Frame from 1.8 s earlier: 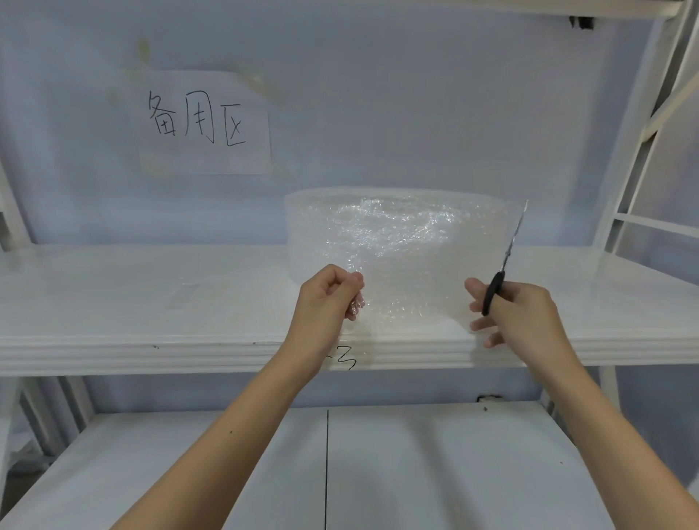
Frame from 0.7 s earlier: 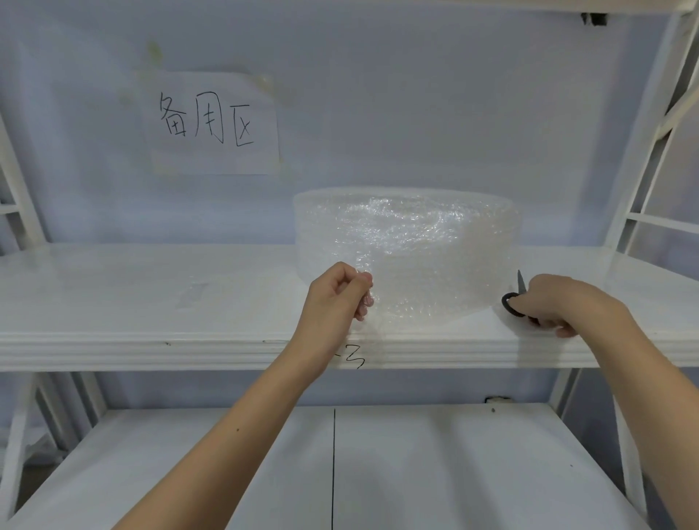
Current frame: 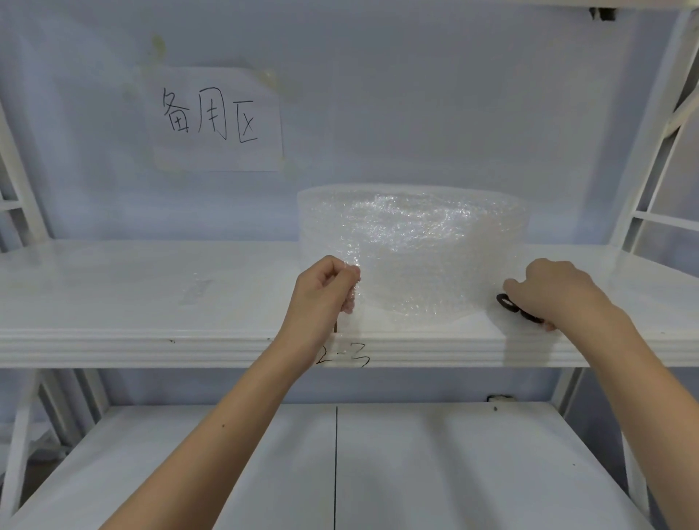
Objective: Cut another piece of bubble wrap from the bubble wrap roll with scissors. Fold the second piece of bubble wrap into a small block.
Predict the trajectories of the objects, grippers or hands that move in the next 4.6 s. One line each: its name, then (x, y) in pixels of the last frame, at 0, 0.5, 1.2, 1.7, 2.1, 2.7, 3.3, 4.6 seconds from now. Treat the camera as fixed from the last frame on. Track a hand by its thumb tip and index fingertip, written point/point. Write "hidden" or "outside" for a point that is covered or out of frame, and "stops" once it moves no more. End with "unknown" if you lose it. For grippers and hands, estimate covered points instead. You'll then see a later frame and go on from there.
small clear bubble wrap piece: (353, 291) (324, 290) (261, 294) (257, 299) (250, 288) (259, 288) (268, 287) (263, 281)
left hand: (354, 271)/(353, 286) (326, 256)/(334, 263) (262, 279)/(284, 264) (260, 274)/(268, 271) (252, 261)/(258, 262) (261, 273)/(270, 272) (266, 276)/(272, 276) (262, 286)/(262, 286)
right hand: (518, 284)/(538, 301) (318, 289)/(318, 294) (280, 266)/(270, 273) (265, 283)/(269, 267) (254, 289)/(253, 300) (265, 281)/(263, 293) (281, 275)/(281, 282) (278, 267)/(277, 274)

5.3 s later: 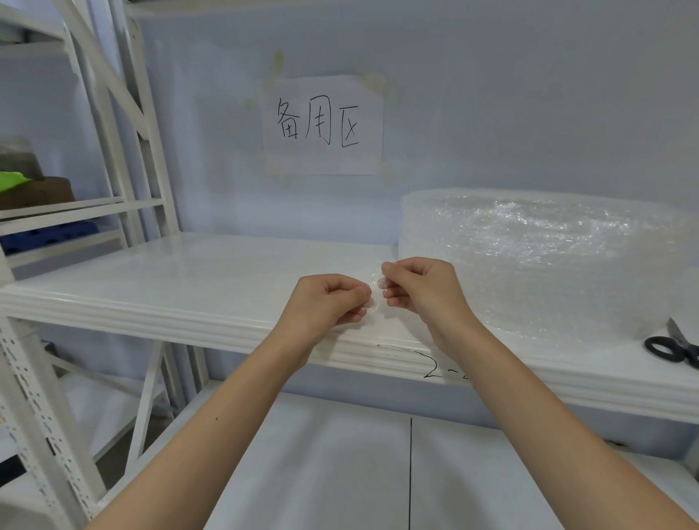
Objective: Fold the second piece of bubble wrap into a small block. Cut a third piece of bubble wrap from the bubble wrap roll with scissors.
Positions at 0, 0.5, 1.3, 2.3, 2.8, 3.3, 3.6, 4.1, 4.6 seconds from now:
black-handled scissors: (679, 346) (679, 346) (679, 346) (683, 347) outside outside outside (620, 440) (585, 407)
small clear bubble wrap piece: (376, 288) (370, 289) (321, 296) (305, 288) stops
left hand: (365, 291)/(369, 295) (357, 294)/(360, 297) (308, 284)/(314, 291) (517, 304)/(509, 310) (540, 332)/(541, 337) (541, 323)/(540, 332) (544, 344)/(546, 344) (547, 331)/(543, 339) (549, 328)/(535, 335)
right hand: (385, 265)/(381, 278) (379, 273)/(373, 280) (397, 283)/(389, 283) outside outside outside (683, 469)/(685, 484) (621, 439)/(625, 501) (578, 400)/(578, 455)

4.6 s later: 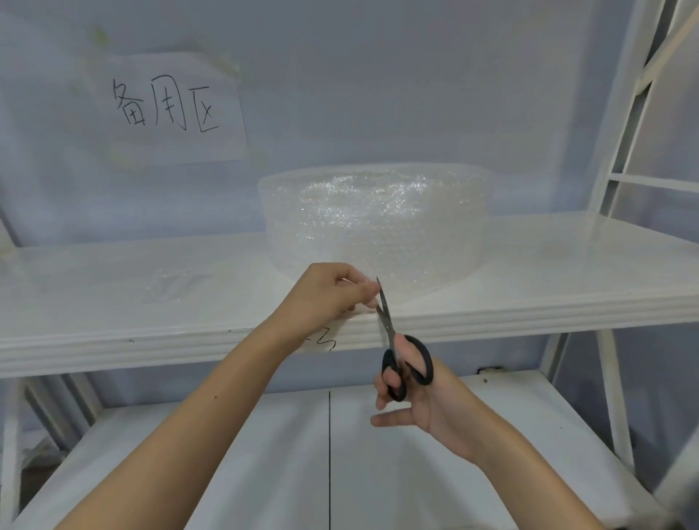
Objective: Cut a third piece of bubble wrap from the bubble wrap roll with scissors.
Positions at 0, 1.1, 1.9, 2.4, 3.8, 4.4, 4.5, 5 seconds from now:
black-handled scissors: (395, 343) (410, 326) (399, 318) (396, 315) (389, 301) (387, 304) (387, 310) (383, 294)
small clear bubble wrap piece: hidden hidden (375, 307) (373, 311) (367, 299) (362, 288) (361, 288) (368, 297)
left hand: (377, 282)/(372, 291) (381, 291)/(381, 298) (386, 311)/(384, 319) (382, 273)/(383, 309) (375, 274)/(373, 306) (353, 234)/(358, 273) (351, 236)/(356, 273) (355, 241)/(358, 276)
right hand: (387, 339)/(396, 384) (408, 336)/(419, 370) (394, 316)/(392, 351) (391, 318)/(404, 356) (381, 302)/(392, 342) (377, 303)/(396, 347) (379, 313)/(395, 354) (366, 294)/(386, 336)

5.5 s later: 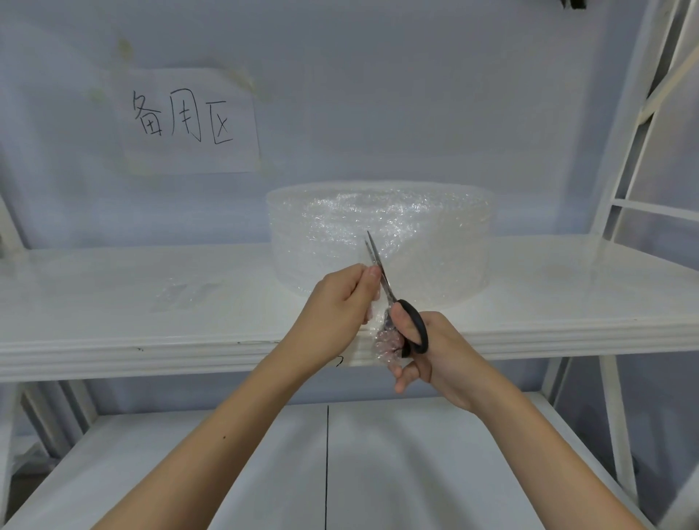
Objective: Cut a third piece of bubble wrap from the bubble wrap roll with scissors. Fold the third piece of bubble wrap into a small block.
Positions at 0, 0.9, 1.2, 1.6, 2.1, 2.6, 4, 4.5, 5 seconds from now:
black-handled scissors: (393, 302) (395, 285) (409, 281) (511, 242) (500, 276) hidden (491, 300) stops
small clear bubble wrap piece: (381, 325) (382, 349) (362, 327) (355, 315) (350, 315) (335, 312) (248, 302) (247, 304) (241, 309)
left hand: (376, 265)/(373, 302) (390, 294)/(397, 329) (364, 271)/(359, 307) (355, 269)/(359, 303) (351, 272)/(366, 302) (333, 269)/(348, 297) (227, 294)/(255, 258) (244, 272)/(253, 268) (240, 271)/(249, 270)
right hand: (383, 305)/(390, 343) (387, 282)/(399, 331) (389, 297)/(383, 321) (479, 248)/(473, 269) (486, 278)/(504, 311) (466, 269)/(487, 299) (244, 296)/(239, 301) (241, 287)/(237, 302) (240, 298)/(238, 301)

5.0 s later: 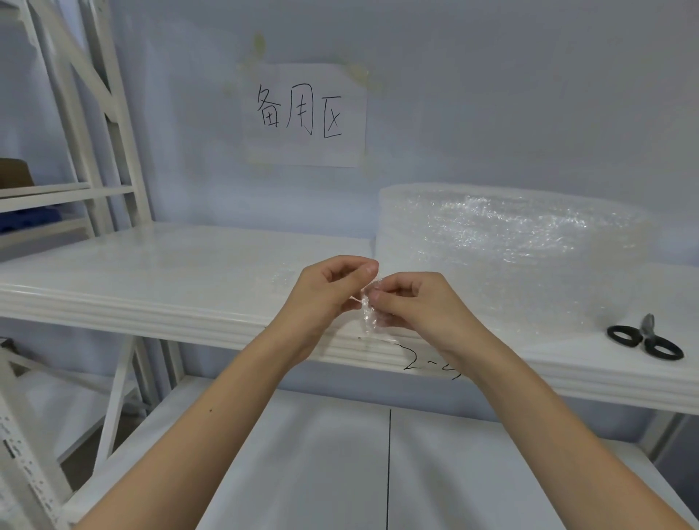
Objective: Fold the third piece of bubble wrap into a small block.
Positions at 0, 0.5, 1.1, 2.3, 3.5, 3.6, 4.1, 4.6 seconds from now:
small clear bubble wrap piece: (369, 306) (366, 301) (359, 298) (348, 282) (244, 261) (247, 275) (249, 278) (254, 274)
left hand: (373, 268)/(379, 268) (364, 276)/(368, 263) (356, 281)/(359, 276) (340, 279)/(341, 282) (251, 238)/(250, 243) (251, 255)/(244, 260) (244, 265)/(233, 275) (248, 253)/(238, 262)
right hand: (371, 295)/(367, 297) (362, 306)/(361, 297) (364, 285)/(360, 289) (353, 260)/(351, 265) (323, 247)/(316, 254) stops

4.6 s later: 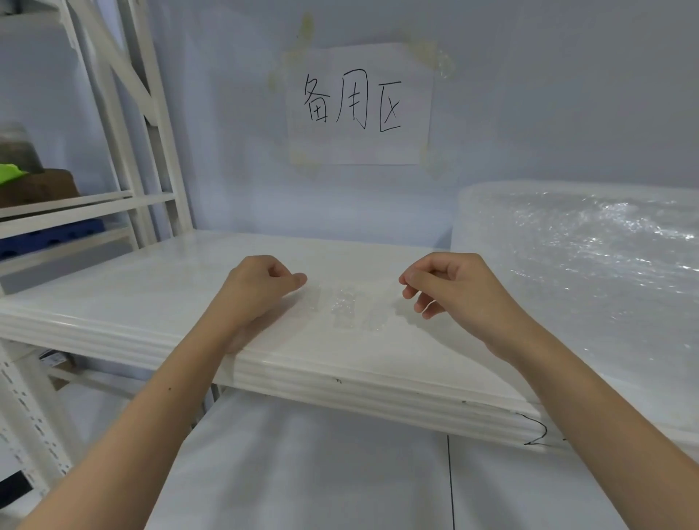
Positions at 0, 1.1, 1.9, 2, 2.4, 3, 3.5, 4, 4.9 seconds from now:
small clear bubble wrap piece: (310, 298) (314, 301) (311, 302) (311, 302) (310, 301) (309, 302) (314, 302) (320, 300) (376, 288)
left hand: (303, 274)/(291, 284) (311, 298)/(316, 296) (290, 305)/(311, 299) (290, 305)/(312, 298) (292, 301)/(312, 288) (284, 316)/(309, 302) (305, 300)/(317, 294) (316, 300)/(320, 313) (391, 260)/(393, 272)
right hand: (408, 275)/(400, 285) (403, 281)/(395, 293) (412, 272)/(401, 280) (417, 271)/(404, 275) (408, 278)/(403, 290) (405, 278)/(400, 290) (404, 282)/(399, 295) (397, 276)/(395, 263) (390, 256)/(392, 217)

